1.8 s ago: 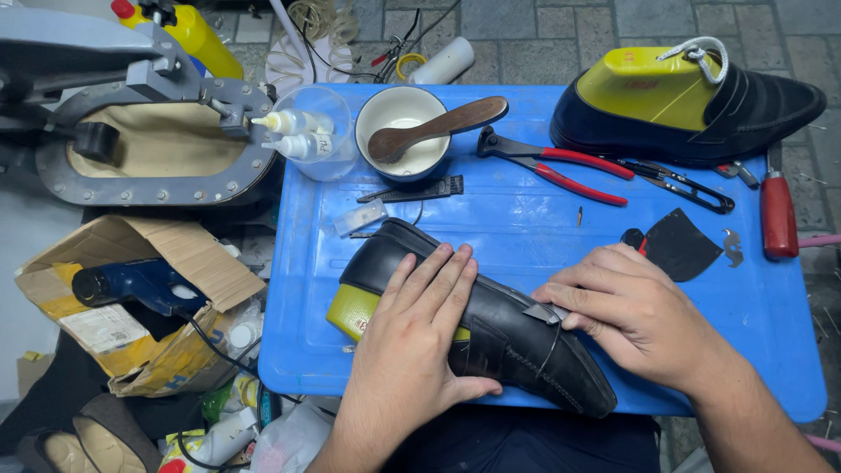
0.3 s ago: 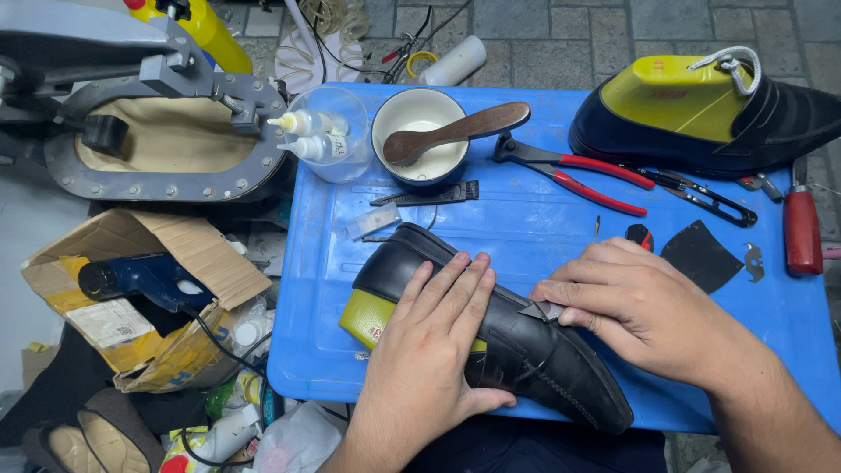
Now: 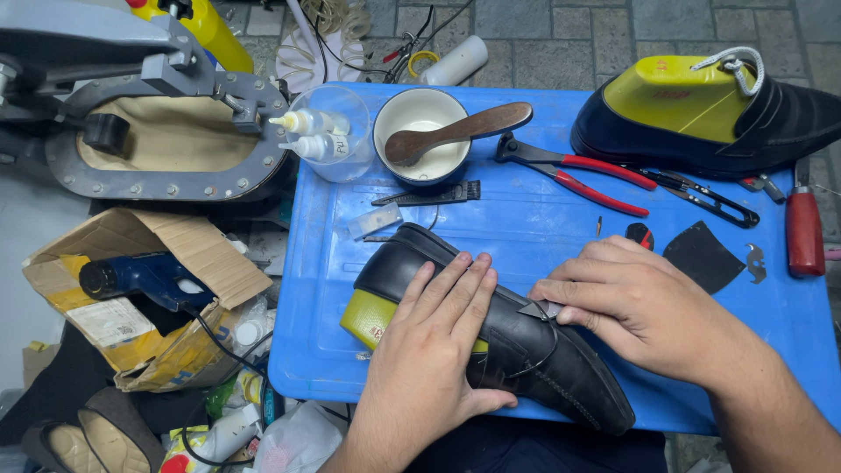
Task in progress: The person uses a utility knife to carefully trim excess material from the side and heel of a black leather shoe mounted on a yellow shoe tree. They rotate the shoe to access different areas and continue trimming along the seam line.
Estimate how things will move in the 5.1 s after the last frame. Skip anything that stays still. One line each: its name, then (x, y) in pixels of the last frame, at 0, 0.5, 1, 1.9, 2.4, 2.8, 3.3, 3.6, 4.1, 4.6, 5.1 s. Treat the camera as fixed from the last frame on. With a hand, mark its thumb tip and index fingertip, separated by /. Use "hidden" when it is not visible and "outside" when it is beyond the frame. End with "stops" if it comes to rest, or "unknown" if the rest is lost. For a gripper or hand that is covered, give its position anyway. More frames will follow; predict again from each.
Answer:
black leather loafer on yellow last: (493, 330) (492, 330) (493, 330) (494, 330) (494, 329) (494, 330) (494, 333) (493, 331) (490, 339) (483, 342) (476, 351)
black and red folding utility knife: (594, 276) (590, 272) (589, 271) (591, 271) (585, 270) (582, 270) (571, 265) (643, 252) (679, 299) (678, 306) (709, 313)
straight trapezoid knife blade: (531, 310) (527, 309) (526, 309) (529, 307) (525, 308) (524, 309) (520, 299) hidden hidden hidden (673, 273)
thin black leather strip: (547, 353) (547, 353) (547, 353) (547, 353) (547, 353) (547, 353) (534, 348) (583, 260) (618, 302) stops
right hand: (561, 320)/(539, 293) (555, 318)/(528, 292) (553, 318)/(529, 294) (558, 316)/(526, 293) (553, 318)/(528, 296) (552, 317)/(515, 282) (548, 310)/(522, 286) (636, 258)/(615, 223) (628, 298)/(630, 268) (633, 302)/(633, 270) (684, 311)/(665, 289)

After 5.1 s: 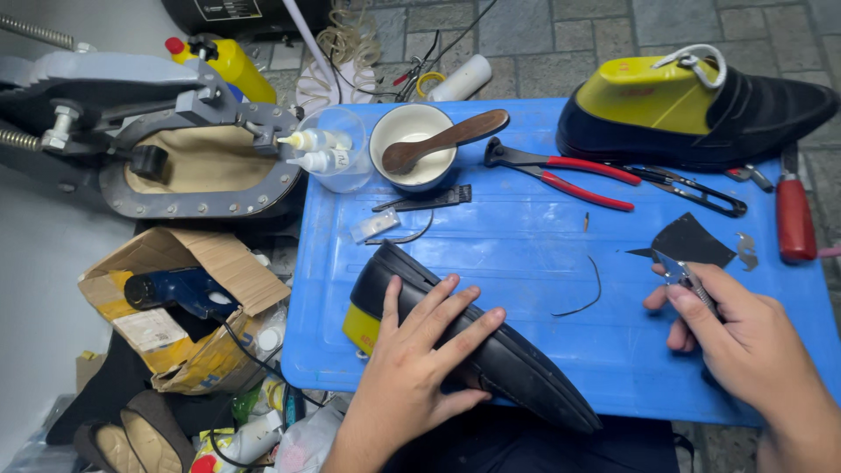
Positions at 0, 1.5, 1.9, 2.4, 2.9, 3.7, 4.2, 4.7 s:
black leather loafer on yellow last: (467, 336) (510, 329) (517, 307) (509, 307) (521, 319) (543, 351) (561, 361) (565, 361)
black and red folding utility knife: (703, 300) (675, 392) (678, 381) (675, 388) (693, 376) (652, 353) (658, 352) (659, 357)
straight trapezoid knife blade: (665, 261) (668, 326) (688, 316) (678, 326) (742, 321) (658, 284) (669, 285) (662, 286)
left hand: (483, 401)/(499, 314) (542, 389)/(521, 279) (544, 379)/(532, 243) (496, 368)/(548, 250) (505, 375)/(495, 280) (550, 312)/(531, 343) (573, 316)/(525, 226) (574, 316)/(541, 228)
right hand: (677, 298)/(660, 278) (641, 378)/(640, 346) (652, 365)/(653, 333) (646, 381)/(647, 344) (650, 356)/(690, 328) (601, 337)/(625, 312) (620, 323)/(636, 306) (613, 332)/(634, 317)

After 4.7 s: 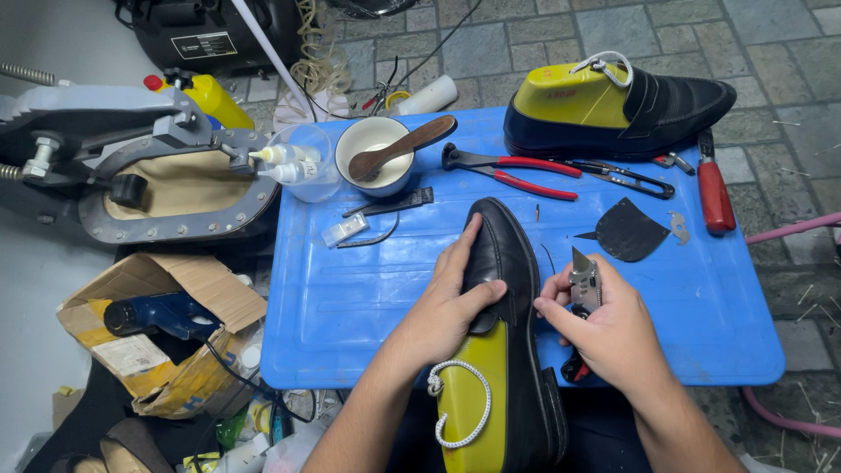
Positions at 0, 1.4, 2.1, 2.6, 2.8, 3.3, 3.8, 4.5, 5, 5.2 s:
black leather loafer on yellow last: (499, 331) (441, 339) (439, 341) (444, 346) (445, 344) (445, 345) (449, 345) stops
black and red folding utility knife: (582, 322) (528, 358) (504, 362) (505, 366) (501, 369) stops
straight trapezoid knife blade: (580, 259) (495, 305) (477, 303) (466, 307) (461, 308) (456, 309) stops
left hand: (501, 288)/(473, 216) (425, 308)/(423, 279) (420, 300)/(414, 289) (433, 310)/(425, 302) (432, 312)/(419, 302) (435, 311)/(422, 301) (432, 314)/(419, 304) (438, 311)/(426, 301) stops
right hand: (542, 304)/(560, 289) (509, 324)/(500, 314) (485, 324)/(477, 315) (476, 327)/(472, 317) (468, 328)/(468, 320) (465, 329)/(466, 317) (463, 329)/(466, 316) stops

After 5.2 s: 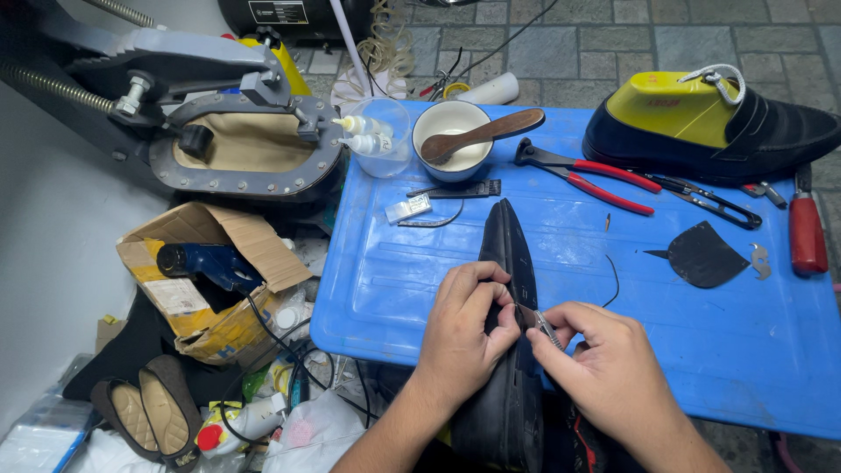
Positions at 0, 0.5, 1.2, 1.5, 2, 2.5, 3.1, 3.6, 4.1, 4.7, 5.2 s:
black leather loafer on yellow last: (510, 348) (511, 349) (496, 345) (502, 338) (524, 288) (523, 284) (508, 312) stops
black and red folding utility knife: (569, 386) (570, 389) (664, 341) (688, 343) (725, 325) (742, 328) (727, 327) (730, 345) (806, 369) (803, 366) (784, 371)
straight trapezoid knife blade: (526, 315) (528, 320) (624, 271) (653, 275) (725, 253) (746, 256) (706, 256) (701, 276) (702, 233) hidden hidden
left hand: (513, 314)/(504, 303) (508, 310)/(500, 301) (504, 447)/(473, 366) outside/(524, 375) (658, 393)/(603, 301) (635, 362)/(626, 305) (720, 256)/(691, 239) (708, 279)/(687, 279) (695, 211)/(699, 195) (752, 257)/(764, 248) (800, 265)/(800, 255)
right hand: (531, 335)/(539, 326) (535, 340)/(541, 330) (640, 278)/(629, 279) (644, 307)/(662, 277) (700, 297)/(713, 256) (725, 302)/(737, 265) (713, 303)/(697, 287) (719, 289)/(697, 309) outside/(811, 332) outside/(813, 321) (793, 311)/(762, 325)

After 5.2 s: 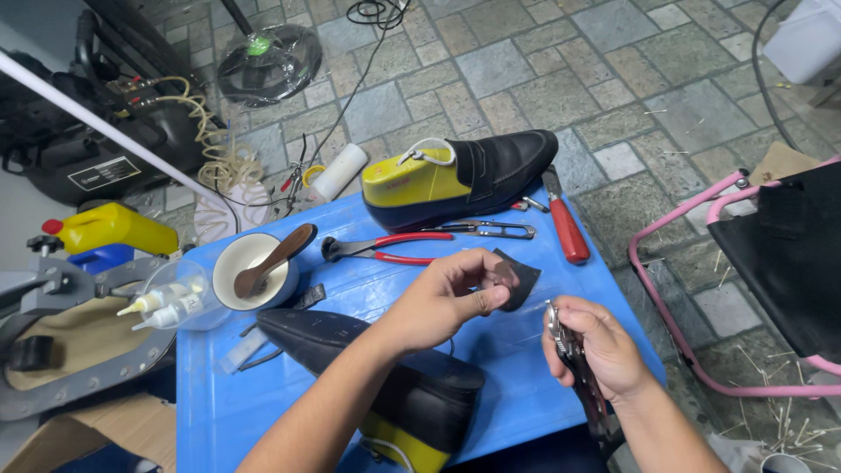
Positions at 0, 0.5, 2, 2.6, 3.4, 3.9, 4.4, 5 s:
black leather loafer on yellow last: (392, 385) (392, 385) (392, 385) (392, 385) (392, 385) (398, 374) (413, 343) (410, 337)
black and red folding utility knife: (576, 365) (555, 392) (544, 395) (535, 380) (512, 355) (476, 393) (495, 415) (505, 391)
hooked knife blade: (489, 292) (482, 350) (483, 360) (492, 338) (471, 335) hidden hidden hidden
left hand: (511, 297)/(512, 285) (468, 364)/(466, 356) (470, 384)/(469, 371) (442, 368)/(463, 313) (457, 345)/(452, 295) (361, 401)/(305, 363) (386, 394)/(310, 333) (380, 388)/(318, 312)
right hand: (564, 309)/(551, 330) (519, 340)/(516, 369) (507, 356)/(507, 382) (512, 335)/(497, 352) (495, 343)/(481, 334) (441, 435)/(432, 369) (450, 438)/(454, 380) (468, 403)/(460, 371)

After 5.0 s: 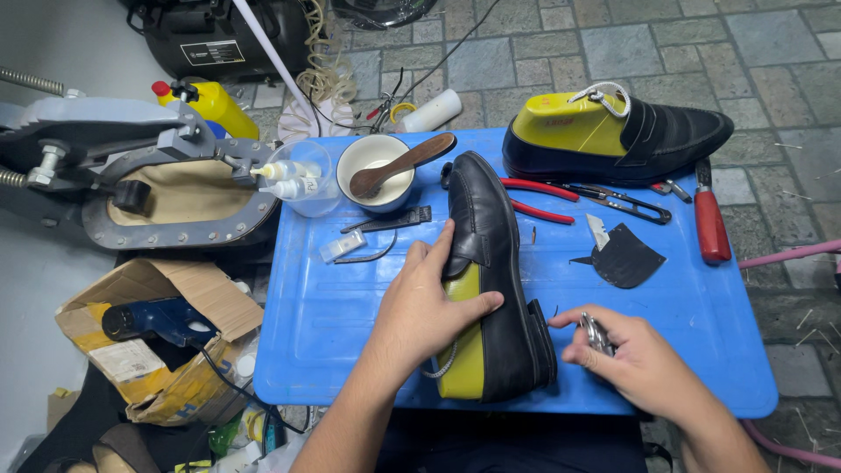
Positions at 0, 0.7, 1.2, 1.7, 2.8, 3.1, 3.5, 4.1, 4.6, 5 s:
black and red folding utility knife: (607, 349) (581, 310) (579, 311) (579, 311) (570, 314) (571, 315) (573, 315) (588, 318) (595, 320) (595, 321)
left hand: (500, 305)/(444, 221) (505, 297)/(477, 216) (505, 295)/(480, 215) (505, 293)/(480, 216) (508, 290)/(480, 216) (510, 289)/(481, 216) (511, 289)/(482, 216) (526, 289)/(488, 213) (525, 270)/(474, 190) (525, 262)/(473, 189)
right hand: (565, 351)/(557, 321) (562, 318)/(543, 282) (568, 345)/(539, 281) (565, 350)/(540, 282) (532, 396)/(550, 286) (533, 395)/(550, 287) (537, 395)/(552, 288) (548, 308)/(565, 296) (532, 284)/(561, 302) (535, 286)/(561, 302)

